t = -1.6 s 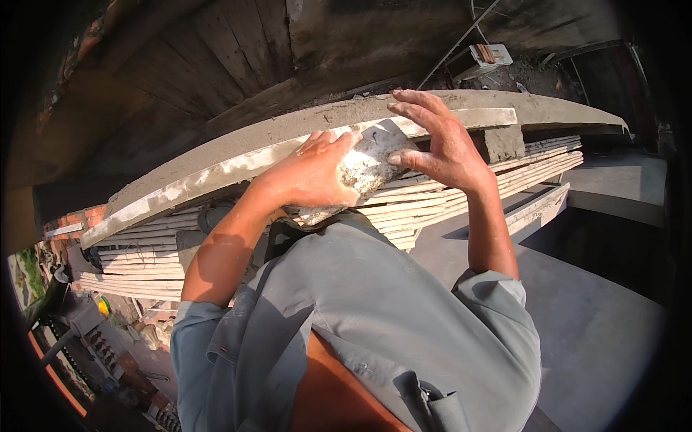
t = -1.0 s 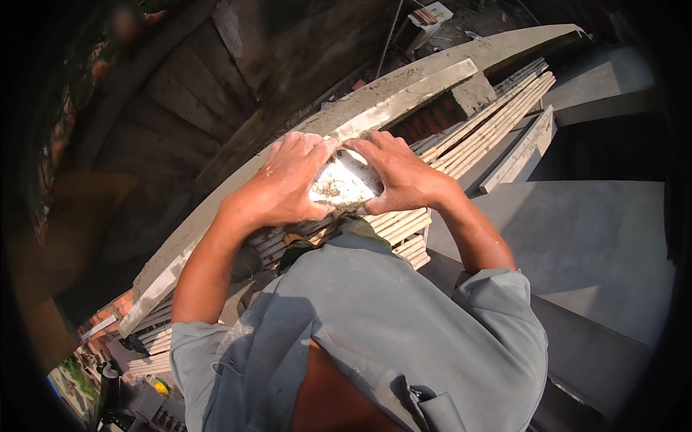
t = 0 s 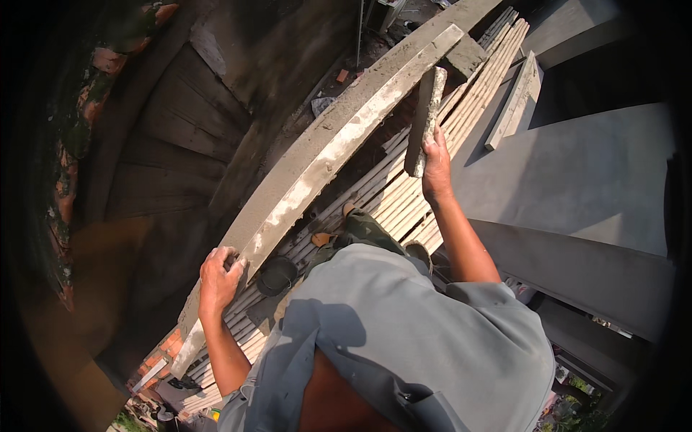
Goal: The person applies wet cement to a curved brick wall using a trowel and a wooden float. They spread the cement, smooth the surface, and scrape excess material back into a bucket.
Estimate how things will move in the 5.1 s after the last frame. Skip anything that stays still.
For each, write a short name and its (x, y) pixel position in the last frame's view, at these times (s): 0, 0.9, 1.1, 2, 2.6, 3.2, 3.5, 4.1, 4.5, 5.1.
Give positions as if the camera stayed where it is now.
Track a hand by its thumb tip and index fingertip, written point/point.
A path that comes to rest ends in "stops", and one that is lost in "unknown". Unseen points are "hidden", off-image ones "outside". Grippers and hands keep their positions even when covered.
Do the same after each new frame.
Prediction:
white rectangular plastering float: (426, 121) (427, 74) (409, 95) (371, 132) (377, 126) (412, 121) (395, 102) (361, 143) (422, 102) (338, 170)
left hand: (242, 265)/(235, 257) (248, 259)/(238, 248) (246, 258)/(236, 249) (247, 257)/(234, 250) (247, 252)/(234, 247) (243, 251)/(233, 248) (246, 255)/(234, 249) (249, 249)/(238, 243) (250, 246)/(238, 241) (253, 244)/(241, 237)
right hand: (426, 139)/(424, 120) (424, 78)/(427, 76) (410, 89)/(410, 96) (357, 138)/(377, 135) (375, 124)/(372, 128) (412, 117)/(405, 119) (390, 102)/(394, 105) (346, 153)/(365, 141) (406, 118)/(424, 100) (321, 183)/(341, 171)

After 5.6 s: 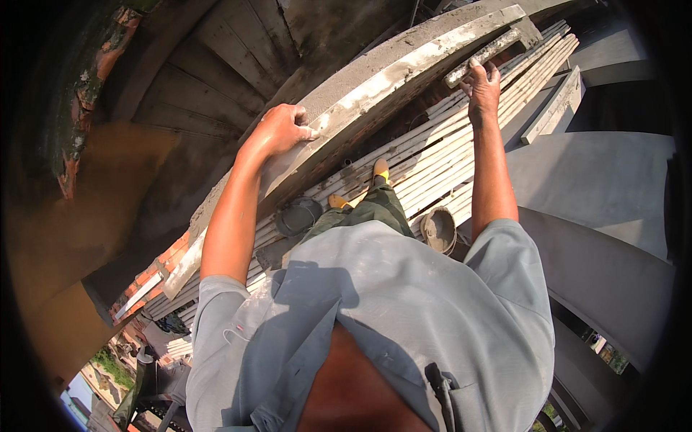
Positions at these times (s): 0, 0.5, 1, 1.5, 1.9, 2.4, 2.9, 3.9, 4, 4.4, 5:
white rectangular plastering float: (483, 56) (367, 101) (425, 87) (497, 60) (476, 48) (472, 47) (475, 48) (290, 192) (264, 214) (345, 141) (365, 145)
left hand: (311, 135)/(301, 125) (252, 140)/(241, 131) (167, 207)/(168, 200) (153, 277)/(152, 271) (191, 341)/(193, 339) (232, 354)/(235, 352) (216, 357)/(217, 355) (104, 278)/(106, 274) (101, 270)/(102, 266) (101, 253)/(102, 249) (118, 227)/(119, 221)
right hand: (471, 59)/(484, 60) (394, 135)/(395, 90) (427, 106)/(431, 84) (505, 51)/(499, 59) (476, 32)/(476, 39) (471, 37)/(470, 42) (467, 31)/(464, 36) (276, 199)/(297, 191) (252, 224)/(274, 212) (337, 141)/(357, 136) (364, 145)/(366, 143)

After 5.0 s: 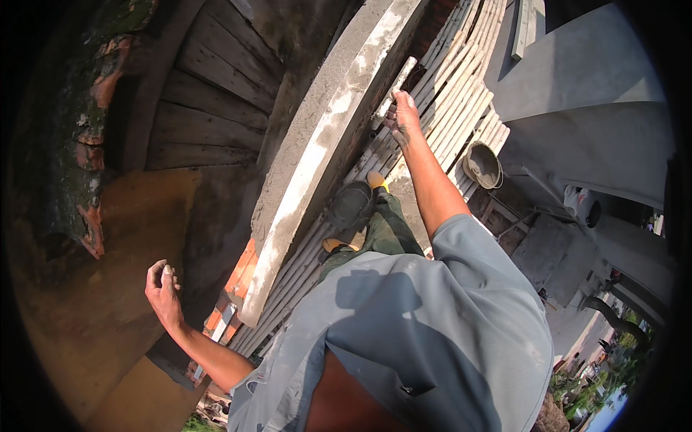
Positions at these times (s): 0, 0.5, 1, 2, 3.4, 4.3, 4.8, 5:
white rectangular plastering float: (395, 91) (376, 88) (388, 116) (362, 130) (390, 73) outside (444, 1) (429, 5)
left hand: (167, 267)/(166, 262) (169, 294)/(168, 289) (162, 284)/(161, 277) (168, 287)/(167, 281) (179, 275)/(178, 270) (188, 254)/(187, 249) (192, 247)/(190, 243) (191, 253)/(190, 249)
right hand: (396, 89)/(395, 91) (367, 97)/(383, 90) (389, 143)/(396, 109) (355, 161)/(375, 120) (393, 66)/(390, 72) outside outside (427, 6)/(426, 8)

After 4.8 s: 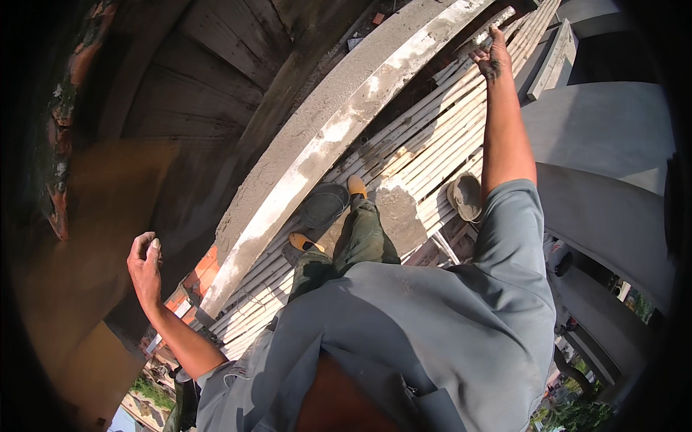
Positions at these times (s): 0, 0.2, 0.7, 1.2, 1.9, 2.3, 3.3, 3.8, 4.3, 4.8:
white rectangular plastering float: (486, 31) (469, 32) (375, 143) (475, 23) (244, 261) (220, 297) (362, 205) (335, 166) (402, 254) (408, 257)
left hand: (155, 242)/(154, 236) (154, 249)/(153, 243) (145, 273)/(145, 266) (144, 280)/(144, 273) (150, 312)/(149, 305) (150, 316)/(149, 309) (169, 291)/(169, 279) (172, 294)/(172, 283) (199, 294)/(194, 280) (238, 290)/(215, 271)
right hand: (490, 25)/(486, 29) (466, 33)/(464, 34) (363, 165)/(393, 136) (479, 24)/(479, 19) (273, 293)/(255, 250) (249, 324)/(231, 290) (380, 228)/(369, 194) (329, 177)/(345, 155) (396, 271)/(407, 247) (404, 272)/(415, 250)

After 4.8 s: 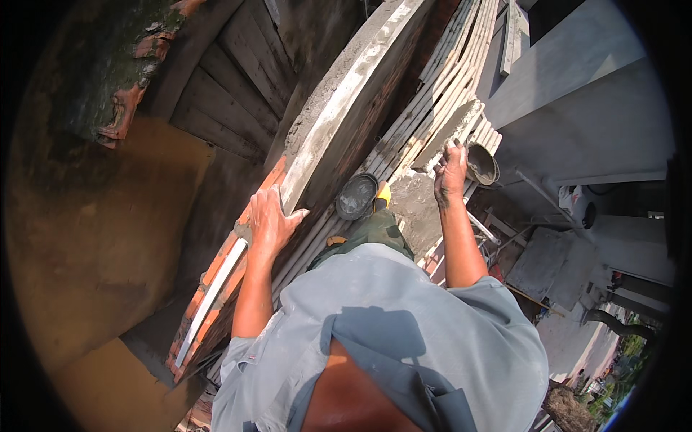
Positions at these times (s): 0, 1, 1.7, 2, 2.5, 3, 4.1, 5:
white rectangular plastering float: (449, 136) (470, 157) (504, 184) (509, 191) (507, 206) (490, 208) (471, 309) (412, 318)
left hand: (302, 213)/(278, 191) (288, 208)/(268, 187) (283, 208)/(265, 186) (279, 208)/(264, 186) (276, 202)/(263, 181) (278, 200)/(263, 180) (398, 241)/(401, 217) (358, 271)/(354, 266)
right hand: (450, 143)/(451, 137) (471, 162)/(472, 154) (507, 192)/(505, 186) (512, 200)/(508, 194) (510, 212)/(509, 209) (491, 216)/(491, 210) (472, 317)/(473, 312) (410, 325)/(413, 321)

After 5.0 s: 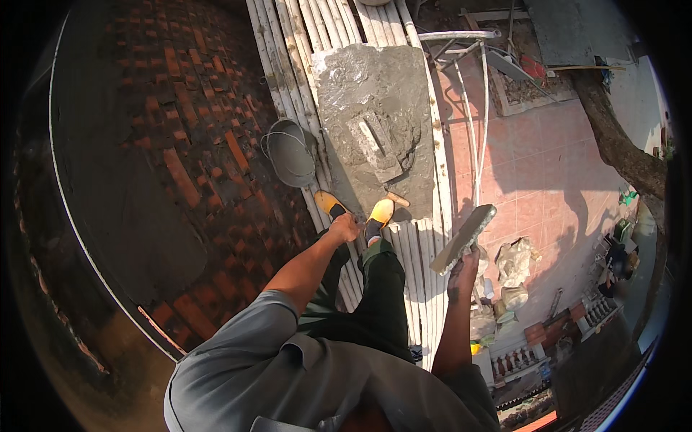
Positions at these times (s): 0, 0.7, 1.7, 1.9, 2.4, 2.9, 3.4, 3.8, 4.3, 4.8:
white rectangular plastering float: (464, 239) (443, 239) (431, 218) (431, 216) (431, 209) (416, 155) (416, 152) (424, 162) outside outside
pointed steel trowel with wooden handle: (388, 171) (388, 171) (357, 185) (354, 175) (344, 173) (301, 202) (228, 288) (195, 278) (120, 246) (83, 243)
left hand: (361, 229)/(356, 224) (398, 206)/(397, 209) (362, 205)/(361, 208) (359, 196)/(350, 199) (349, 194)/(347, 197) (346, 243)/(335, 227) (294, 301)/(272, 275) (258, 291)/(246, 275) (180, 265)/(182, 255) (147, 266)/(149, 261)
right hand: (465, 253)/(470, 239) (442, 251)/(449, 239) (435, 227)/(436, 218) (436, 224)/(436, 216) (439, 218)/(437, 211) (439, 169)/(419, 154) (473, 171)/(433, 144) (516, 212)/(436, 136) unknown

